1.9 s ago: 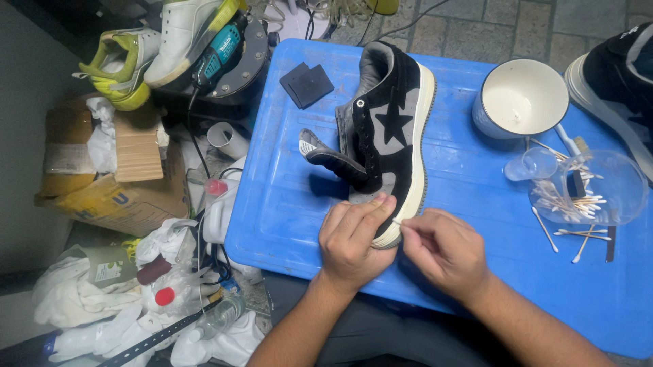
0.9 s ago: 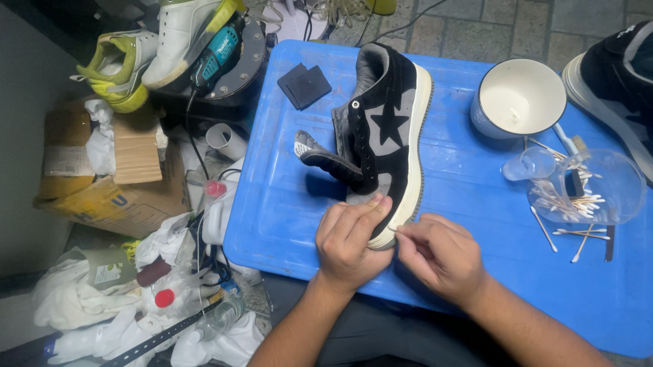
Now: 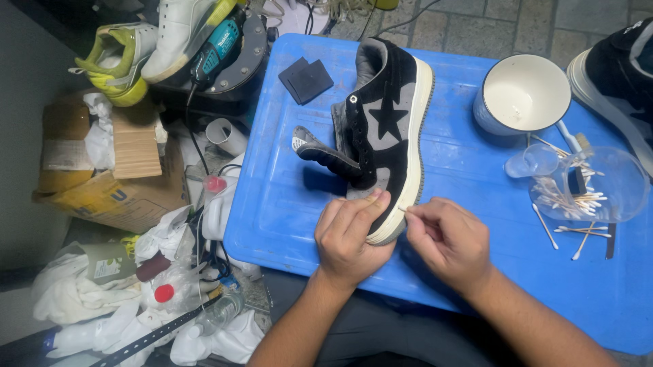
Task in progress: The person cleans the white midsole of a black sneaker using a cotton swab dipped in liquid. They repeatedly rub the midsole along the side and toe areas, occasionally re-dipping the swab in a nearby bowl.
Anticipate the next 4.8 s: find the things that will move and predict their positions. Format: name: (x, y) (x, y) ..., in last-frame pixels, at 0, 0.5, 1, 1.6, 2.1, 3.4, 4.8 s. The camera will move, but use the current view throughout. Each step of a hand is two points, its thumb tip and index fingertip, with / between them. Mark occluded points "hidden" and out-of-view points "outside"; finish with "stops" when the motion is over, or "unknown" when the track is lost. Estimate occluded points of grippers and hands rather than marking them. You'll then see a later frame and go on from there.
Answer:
black sneaker with grey star panel and white midsole: (386, 141) (381, 146) (387, 148) (404, 158) (413, 156) (452, 141) (402, 138)
cotton swab: (404, 211) (461, 189) (610, 177) (553, 245) stops
thin dark sanding strip: (610, 241) (610, 241) (610, 241) (610, 241) (622, 217) (487, 202) (424, 214)
left hand: (392, 213)/(386, 194) (403, 218)/(386, 192) (432, 242)/(408, 203) (454, 261)/(437, 215) (464, 260)/(443, 198) (444, 252)/(495, 173) (413, 219)/(405, 193)
right hand: (408, 219)/(412, 214) (476, 197)/(476, 190) (630, 188)/(632, 176) (632, 250)/(637, 242) (619, 226)/(633, 229) (494, 215)/(493, 202) (429, 220)/(432, 212)

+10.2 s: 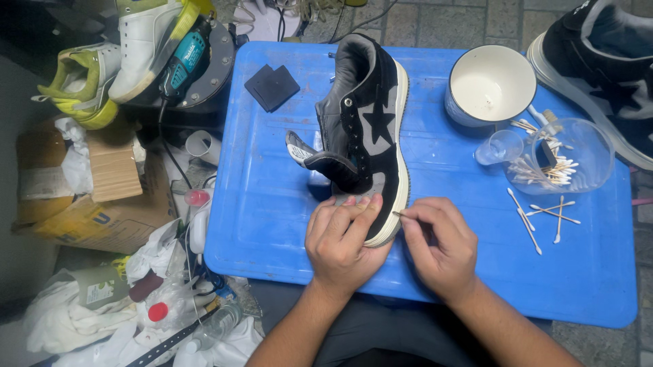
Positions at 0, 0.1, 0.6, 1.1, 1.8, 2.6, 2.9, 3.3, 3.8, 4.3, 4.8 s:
thin dark sanding strip: (398, 213) (392, 227) (395, 220) (398, 212) (390, 226) (391, 226) (388, 229) (397, 209) (387, 227) (392, 217) (469, 207)
right hand: (404, 220)/(407, 213) (402, 225)/(404, 218) (403, 223)/(405, 216) (405, 219)/(407, 212) (402, 227)/(405, 220) (402, 226)/(405, 219) (398, 230)/(401, 222) (409, 219)/(409, 208) (405, 230)/(401, 219) (406, 227)/(404, 216) (443, 248)/(442, 239)

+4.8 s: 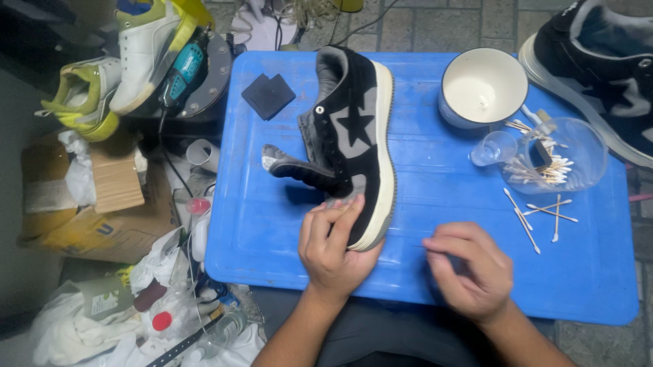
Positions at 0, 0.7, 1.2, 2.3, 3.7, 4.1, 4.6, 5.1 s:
cotton swab: (527, 231) (527, 231) (497, 236) (503, 142) (414, 222) (411, 220) (396, 223) (396, 214)
thin dark sanding strip: (463, 207) (581, 189) (587, 210) stops
left hand: (381, 221)/(362, 196) (376, 219)/(355, 217) (377, 219)/(357, 211) (379, 221)/(357, 197) (382, 224)/(367, 194) (385, 224)/(372, 194) stops
right hand: (435, 247)/(434, 238) (606, 196)/(613, 187) (516, 248)/(521, 242) (509, 142)/(514, 135) (424, 226)/(414, 222) (413, 223)/(411, 214) (409, 225)/(400, 216) (404, 222)/(399, 214)

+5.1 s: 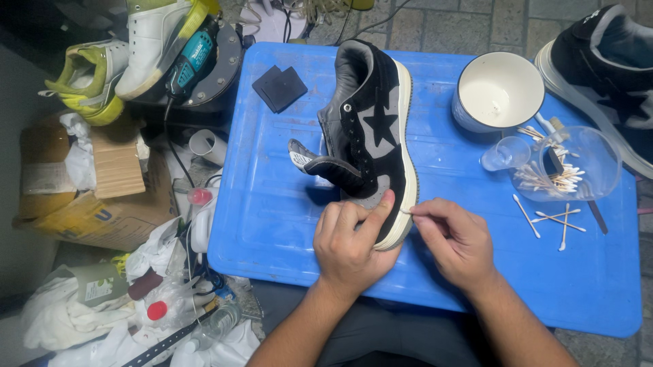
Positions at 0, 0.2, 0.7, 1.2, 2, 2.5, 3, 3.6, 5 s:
cotton swab: (409, 212) (407, 217) (400, 228) (402, 224) (403, 214) (402, 216) (401, 224) (400, 230) (427, 233)
right hand: (420, 220)/(415, 211) (418, 225)/(412, 216) (414, 230)/(410, 220) (415, 227)/(411, 217) (416, 223)/(411, 213) (414, 226)/(410, 216) (414, 229)/(410, 218) (415, 233)/(408, 222) (407, 227)/(414, 231)

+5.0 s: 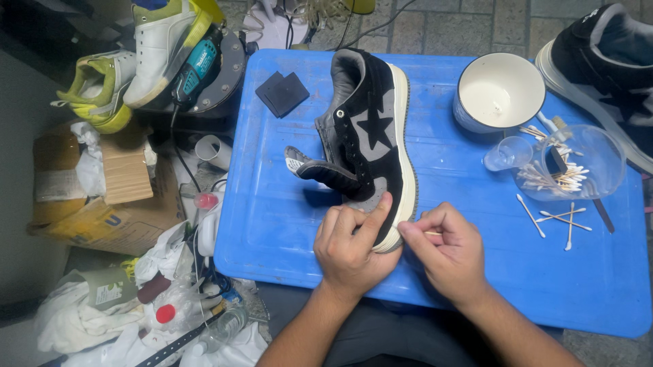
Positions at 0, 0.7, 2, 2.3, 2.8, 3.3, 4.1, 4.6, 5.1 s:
black sneaker with grey star panel and white midsole: (371, 149) (371, 151) (371, 150) (368, 151) (364, 149) (361, 152) (355, 154) stops
cotton swab: (428, 233) (430, 224) (428, 236) (435, 236) (628, 239) hidden hidden hidden hidden
cotton swab: (531, 216) (531, 216) (531, 216) (531, 216) (531, 216) (531, 216) (560, 207) (510, 159) hidden
left hand: (400, 225)/(390, 193) (402, 224)/(392, 193) (398, 224)/(389, 194) (397, 225)/(386, 193) (391, 225)/(368, 192) (395, 226)/(360, 193) (392, 227)/(360, 186) (385, 226)/(354, 186) (389, 228)/(356, 183)
right hand: (408, 228)/(416, 232) (410, 218)/(419, 224) (406, 226)/(417, 233) (433, 235)/(436, 237) (631, 241)/(627, 239) (589, 237)/(596, 227) (579, 222)/(591, 216) (522, 162)/(530, 158) (524, 160)/(531, 153)

